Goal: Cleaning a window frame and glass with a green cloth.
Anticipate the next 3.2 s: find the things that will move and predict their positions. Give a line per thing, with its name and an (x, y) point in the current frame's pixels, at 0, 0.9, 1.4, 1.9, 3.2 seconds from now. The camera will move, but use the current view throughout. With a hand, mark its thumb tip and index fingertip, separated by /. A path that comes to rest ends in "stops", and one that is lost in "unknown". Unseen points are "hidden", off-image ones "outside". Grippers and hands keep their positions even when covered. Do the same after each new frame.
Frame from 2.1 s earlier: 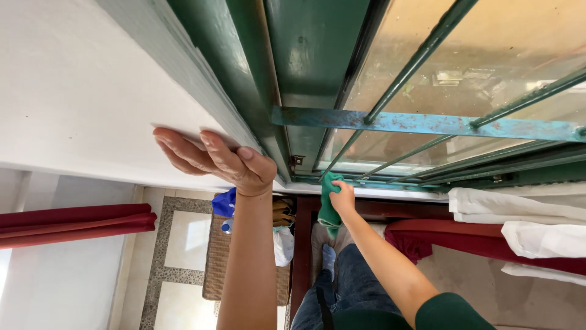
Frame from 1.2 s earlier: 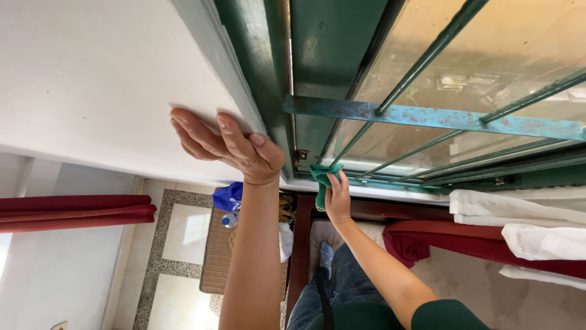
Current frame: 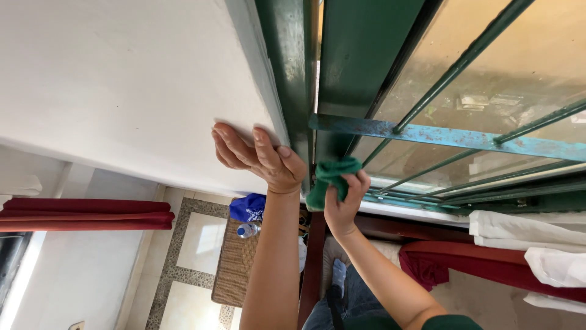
green cleaning cloth: (331, 179) (308, 177) (309, 187) (319, 186) (318, 202)
left hand: (278, 150)/(256, 129) (292, 156)/(264, 134) (299, 154)/(263, 136) (282, 190)/(255, 173) (323, 243)/(317, 232)
right hand: (334, 184)/(341, 173) (309, 190)/(307, 174) (315, 202)/(310, 187) (329, 197)/(321, 182) (321, 209)/(313, 203)

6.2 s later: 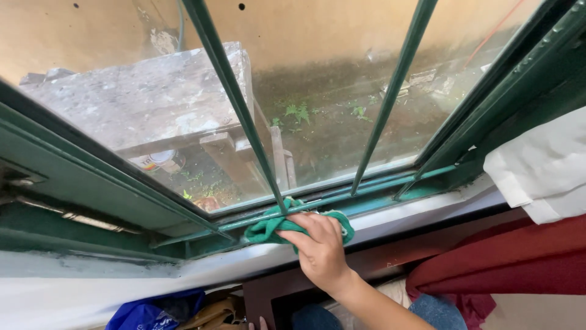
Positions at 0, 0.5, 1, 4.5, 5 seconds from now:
green cleaning cloth: (291, 226) (329, 215) (334, 232) outside (437, 191)
right hand: (296, 242)/(280, 233) (333, 237)/(320, 227) (345, 252)/(331, 244) outside (451, 214)/(449, 190)

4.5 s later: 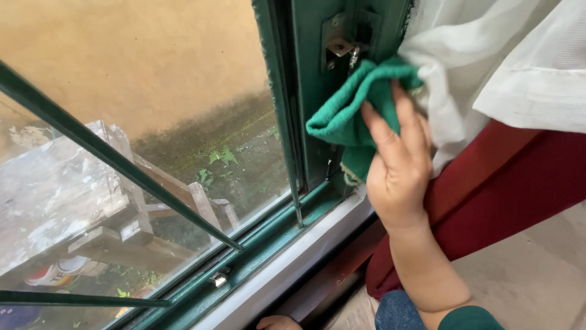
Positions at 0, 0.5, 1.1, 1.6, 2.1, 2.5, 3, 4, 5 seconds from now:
green cleaning cloth: (364, 110) (333, 217) (332, 217) (322, 222) (288, 257) (274, 261) (278, 261) (255, 283) (262, 275)
right hand: (384, 134)/(365, 101) (353, 233)/(341, 213) (348, 230)/(329, 214) (332, 228)/(327, 207) (300, 267)/(285, 243) (286, 271)/(270, 250) (291, 269)/(268, 256) (274, 284)/(250, 276) (276, 287)/(253, 276)

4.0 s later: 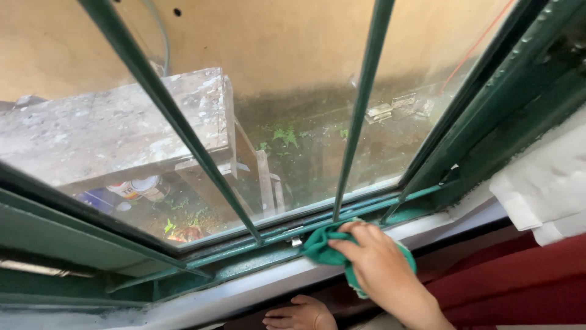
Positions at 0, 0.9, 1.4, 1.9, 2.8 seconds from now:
green cleaning cloth: (341, 247) (348, 242) (303, 255) (286, 258) (239, 271)
left hand: (291, 298)/(266, 313) (296, 291)/(271, 301) unknown
right hand: (358, 255)/(338, 238) (357, 259)/(341, 240) (299, 284)/(287, 262) (275, 289)/(265, 273) (251, 300)/(229, 282)

